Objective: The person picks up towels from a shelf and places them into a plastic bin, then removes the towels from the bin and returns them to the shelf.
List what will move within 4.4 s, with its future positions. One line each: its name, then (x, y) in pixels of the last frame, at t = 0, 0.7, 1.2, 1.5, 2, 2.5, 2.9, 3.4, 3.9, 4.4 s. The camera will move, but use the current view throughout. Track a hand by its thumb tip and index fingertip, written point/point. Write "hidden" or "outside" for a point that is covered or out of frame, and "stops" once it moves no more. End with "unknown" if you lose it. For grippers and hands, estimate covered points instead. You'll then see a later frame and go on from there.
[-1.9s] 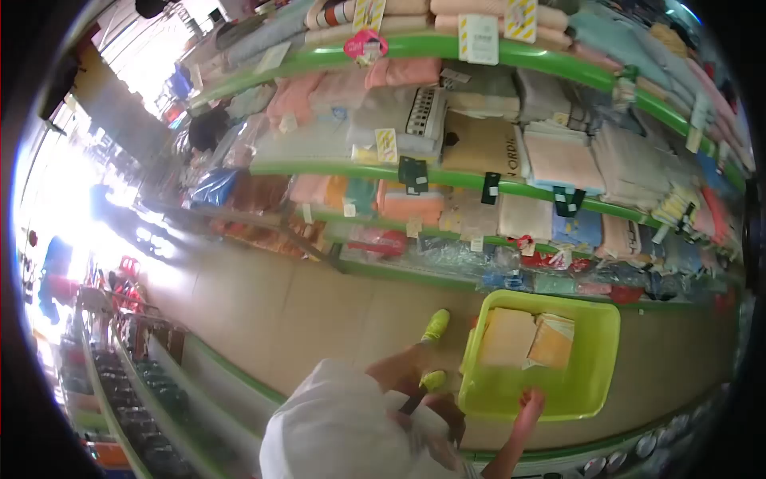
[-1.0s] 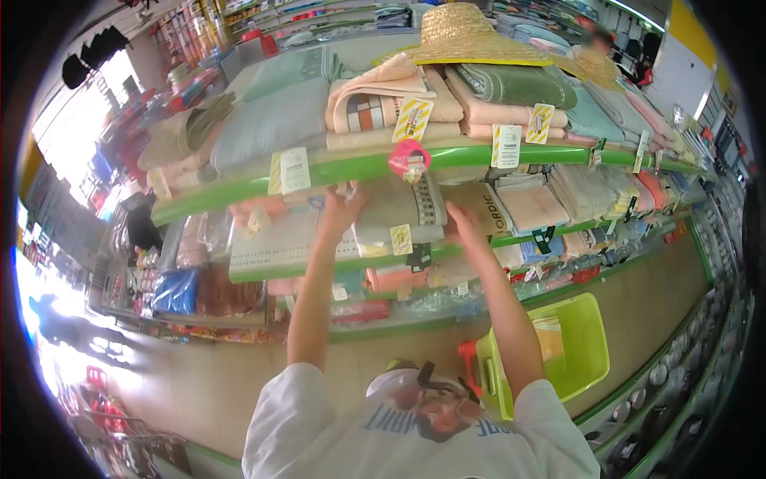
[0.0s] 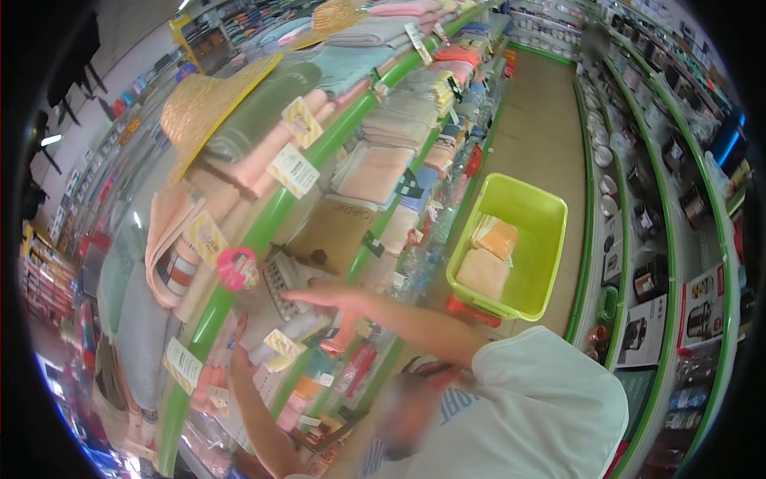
grey towel stack with checkered band: (281, 305) (296, 340) (429, 308) (475, 283) (514, 255) (530, 233) stops
left hand: (242, 319)/(260, 313) (277, 357)/(266, 347) (431, 308)/(391, 300) (482, 264)/(453, 260) (515, 224)/(501, 224) (522, 209)/(514, 210) (533, 232)/(515, 217) (508, 246)/(502, 237) (471, 265)/(464, 257) (314, 259)/(312, 274)
right hand: (286, 296)/(308, 297) (352, 316)/(344, 298) (492, 275)/(467, 272) (530, 252)/(512, 250) (540, 249)/(531, 253) (548, 228)/(544, 231) (519, 257)/(536, 253) (507, 279)/(512, 274) (526, 286)/(526, 279) (539, 301)/(539, 295)

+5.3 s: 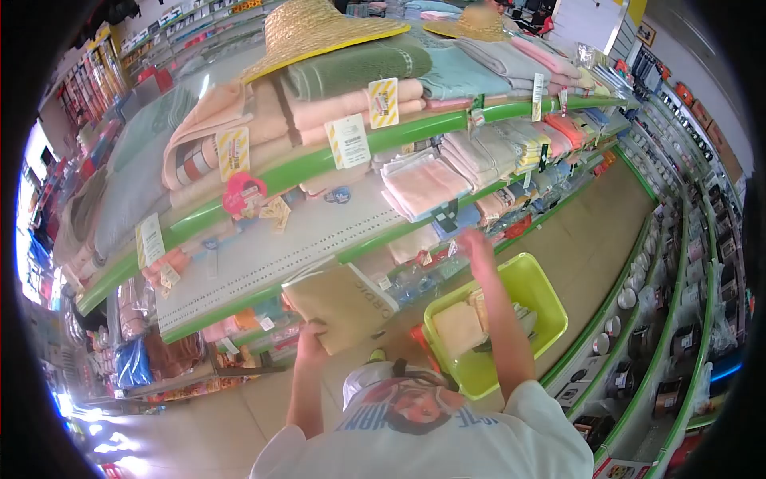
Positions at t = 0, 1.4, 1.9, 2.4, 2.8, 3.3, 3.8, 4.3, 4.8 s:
brown NORDIC towel: (340, 305) (454, 325) (475, 325) (508, 298) (492, 305) stops
pink and white towel stack: (424, 183) (523, 348) (496, 363) (503, 368) (496, 361) (476, 314) (464, 323) stops
left hand: (323, 329)/(330, 309) (450, 322)/(450, 315) (476, 323)/(476, 318) (510, 298)/(507, 293) (472, 325)/(468, 321) (421, 329)/(422, 321) (402, 330)/(404, 320) (405, 326)/(402, 316) (441, 378)/(440, 364)
right hand: (466, 233)/(462, 233) (533, 356)/(531, 349) (508, 370)/(506, 367) (514, 375)/(512, 372) (507, 368)/(505, 364) (493, 322)/(490, 317) (464, 371)/(465, 374) (468, 376)/(467, 378) (499, 400)/(495, 398)

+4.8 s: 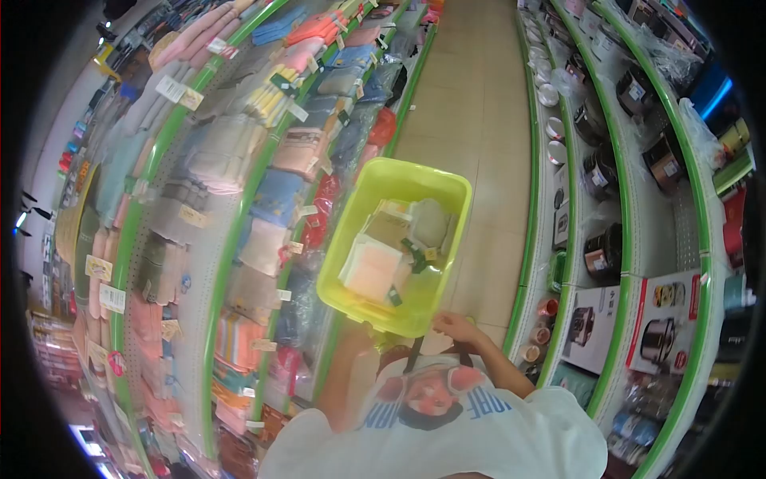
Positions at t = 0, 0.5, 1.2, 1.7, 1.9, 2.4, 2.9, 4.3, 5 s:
pale grey and beige towel stack: (227, 152) (227, 152) (226, 151) (222, 153) (222, 156) (245, 168) (426, 199) (433, 212) (429, 188)
left hand: (375, 337)/(368, 325) (433, 324)/(422, 332) (243, 153)/(250, 154) (225, 133)/(229, 154) (218, 140)/(222, 149) (244, 168)/(246, 174) (426, 217)/(423, 217) (423, 233)/(421, 234) (413, 215)/(409, 215)
right hand: (438, 324)/(438, 322) (545, 280)/(543, 282) (546, 208)/(543, 212) (491, 157)/(493, 162) (481, 138)/(483, 143) (466, 139)/(467, 142) (404, 175)/(406, 192) (422, 182)/(424, 198) (455, 159)/(424, 168)

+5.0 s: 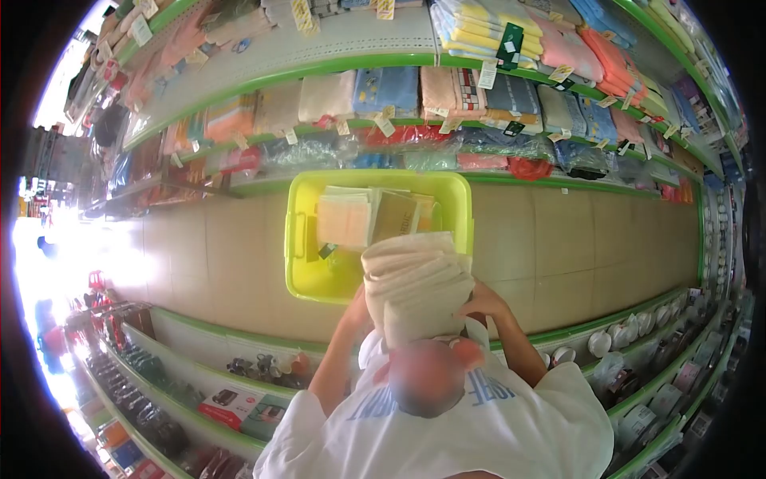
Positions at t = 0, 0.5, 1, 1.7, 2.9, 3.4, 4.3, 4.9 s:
pale grey and beige towel stack: (418, 287) (414, 283) (412, 217) stops
left hand: (378, 279)/(386, 267) (378, 252)/(390, 249) (388, 225)/(380, 216) (353, 316)/(342, 294) (229, 331)/(233, 329) (229, 301)/(235, 302) (226, 192)/(231, 192) (254, 178)/(257, 177)
right hand: (455, 316)/(446, 273) (439, 285)/(439, 264) (437, 212)/(431, 219) (417, 315)/(423, 304) (344, 309)/(356, 299) (334, 253)/(339, 262) (333, 216)/(339, 216) (335, 223)/(339, 222)

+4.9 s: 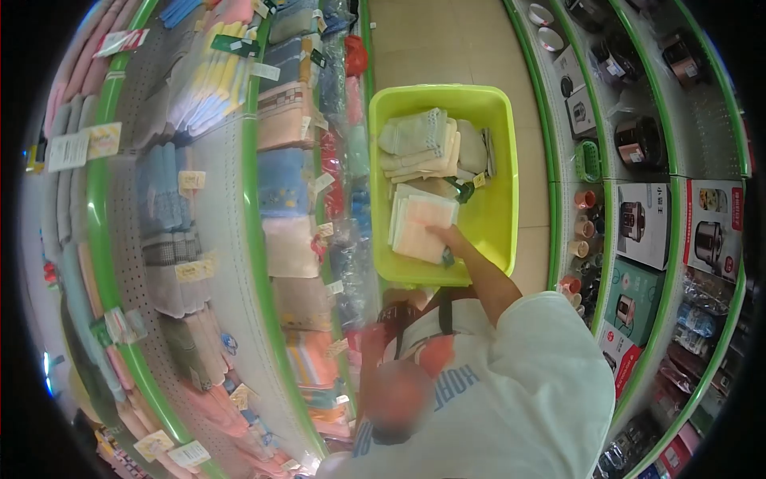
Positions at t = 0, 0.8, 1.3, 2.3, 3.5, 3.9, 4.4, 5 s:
left hand: (379, 329)/(378, 325) (394, 248)/(386, 238) (385, 278)/(380, 267) (386, 287)/(382, 276) (390, 313)/(385, 306) (389, 313)/(385, 305) (384, 316)/(379, 309) (381, 316)/(378, 310)
right hand: (429, 227)/(428, 226) (442, 225)/(437, 223) (433, 233)/(431, 223) (426, 233)/(443, 215) (432, 237)/(457, 229) (437, 244)/(458, 235) (433, 251)/(448, 235) (414, 242)/(429, 216)

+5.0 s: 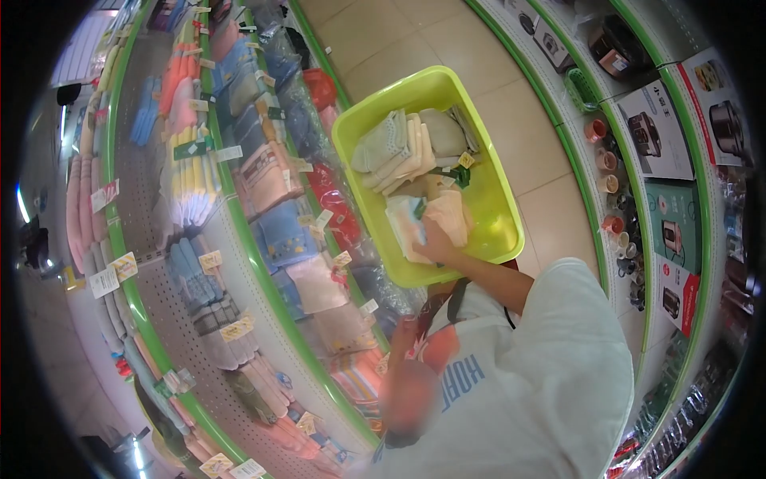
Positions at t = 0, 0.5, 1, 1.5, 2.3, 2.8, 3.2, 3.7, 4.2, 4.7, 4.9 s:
pink and white towel stack: (409, 228) (405, 227) (421, 225) (416, 202) (232, 262) (211, 248) (219, 245) (215, 232) (217, 235) stops
peach folded towel: (446, 218) (446, 218) (446, 218) (446, 218) (446, 218) (446, 218) (446, 218) (446, 218) (428, 225) (430, 220) (434, 219)
left hand: (414, 322)/(411, 317) (413, 322)/(412, 317) (415, 318)/(413, 315) (414, 300)/(412, 295) (211, 305)/(213, 287) (216, 281)/(197, 279) (213, 255)/(198, 253) (220, 242)/(212, 230) (218, 256)/(202, 253) (401, 313)/(393, 298) (404, 310)/(398, 296)
right hand: (414, 246)/(422, 217) (415, 253)/(417, 226) (430, 228)/(430, 210) (434, 192)/(425, 194) (239, 265)/(234, 244) (214, 241)/(216, 214) (217, 231)/(217, 212) (295, 250)/(294, 236) (440, 222)/(464, 206) stops

